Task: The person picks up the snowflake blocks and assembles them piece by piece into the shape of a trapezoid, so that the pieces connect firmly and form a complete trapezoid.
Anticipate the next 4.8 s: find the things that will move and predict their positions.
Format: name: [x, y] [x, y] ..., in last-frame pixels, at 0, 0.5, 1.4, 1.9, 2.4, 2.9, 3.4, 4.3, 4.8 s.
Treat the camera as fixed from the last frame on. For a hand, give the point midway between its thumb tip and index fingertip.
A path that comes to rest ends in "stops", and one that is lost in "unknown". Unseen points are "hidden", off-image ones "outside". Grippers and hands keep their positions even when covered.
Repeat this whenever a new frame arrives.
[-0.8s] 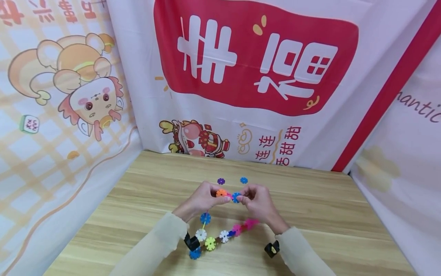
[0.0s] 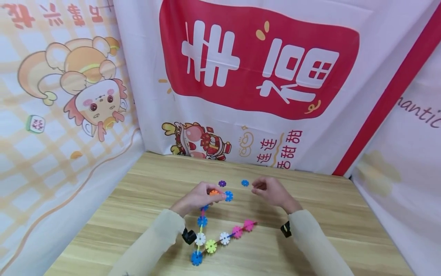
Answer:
blue snowflake block: [229, 196] [227, 196] [227, 198] [227, 197] [230, 199] [231, 199] [229, 200] [226, 200] [217, 204]
blue snowflake block: hidden [259, 190] [258, 193] [253, 198] [243, 199] [238, 199] [236, 200] [234, 201] [223, 201]
right hand: [248, 188] [257, 189] [254, 194] [250, 199] [241, 201] [236, 201] [233, 202] [229, 202] [228, 194]

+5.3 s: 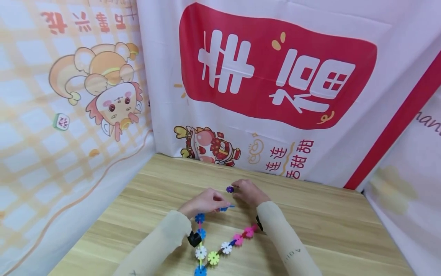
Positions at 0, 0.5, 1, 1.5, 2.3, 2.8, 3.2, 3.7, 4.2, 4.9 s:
purple snowflake block: [230, 189] [231, 193] [241, 202] [247, 206] [244, 208] [243, 205] [241, 206] stops
blue snowflake block: [254, 190] [254, 190] [254, 190] [254, 190] [254, 190] [254, 190] [254, 190] [254, 190] [253, 191] [259, 211]
right hand: [228, 191] [228, 194] [239, 203] [245, 207] [242, 210] [241, 206] [240, 207] [251, 196] [248, 192] [255, 207]

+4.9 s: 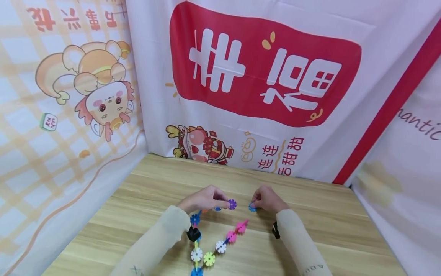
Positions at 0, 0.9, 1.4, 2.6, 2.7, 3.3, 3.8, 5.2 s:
multicolored snowflake block chain: [220, 247] [221, 247] [221, 245] [220, 245] [220, 245] [221, 245] [222, 246] [242, 242]
blue snowflake block: [252, 208] [249, 208] [241, 205] [240, 207] [240, 206] [241, 208] [240, 208] [242, 199]
pink snowflake block: [246, 223] [246, 221] [246, 221] [245, 221] [245, 220] [245, 222] [244, 219] [249, 202]
left hand: [226, 204] [229, 209] [228, 208] [229, 211] [229, 210] [230, 211] [229, 211] [236, 200]
right hand: [248, 205] [247, 209] [239, 208] [239, 209] [240, 211] [241, 225] [239, 225] [245, 205]

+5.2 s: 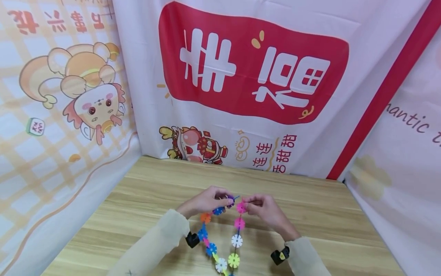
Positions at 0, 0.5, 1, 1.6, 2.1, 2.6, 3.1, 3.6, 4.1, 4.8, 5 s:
multicolored snowflake block chain: [237, 241] [245, 235] [246, 235] [249, 230] [250, 232] [251, 232] [251, 230] [249, 231] [251, 231] [249, 233] [248, 234]
pink snowflake block: [243, 201] [237, 195] [239, 194] stops
right hand: [239, 204] [235, 198] stops

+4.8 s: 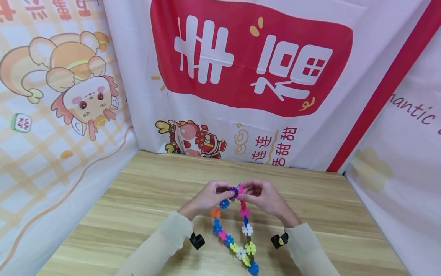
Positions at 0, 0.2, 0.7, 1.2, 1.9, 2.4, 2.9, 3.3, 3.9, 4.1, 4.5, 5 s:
multicolored snowflake block chain: [247, 229] [247, 230] [247, 231] [246, 230] [246, 234] [241, 240] [238, 237] stops
blue snowflake block: [224, 203] [225, 204] [223, 205] [222, 208] [223, 210] [221, 211] [217, 209] stops
purple snowflake block: [234, 192] [234, 193] [233, 193] [231, 194] [231, 195] [231, 197] [227, 194] stops
left hand: [233, 191] [233, 191] [233, 193] [237, 198] [237, 201] [236, 203] [231, 201] stops
right hand: [236, 193] [236, 191] [235, 190] [235, 191] [236, 190] [234, 194] [229, 191] [229, 191] [236, 181] [236, 183] [232, 185] [231, 187]

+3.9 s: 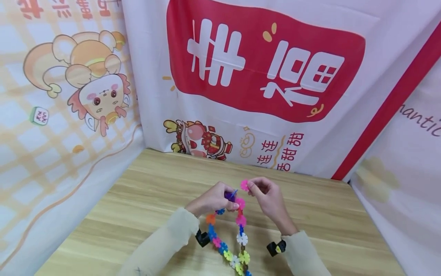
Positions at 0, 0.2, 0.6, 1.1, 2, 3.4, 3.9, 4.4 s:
multicolored snowflake block chain: [242, 239] [243, 238] [243, 238] [244, 238] [242, 238] [248, 229] stops
left hand: [234, 205] [236, 205] [237, 205] [236, 204] [238, 204] [239, 187] [233, 183] [233, 186]
right hand: [243, 183] [243, 185] [239, 186] [238, 188] [240, 189] [240, 201] stops

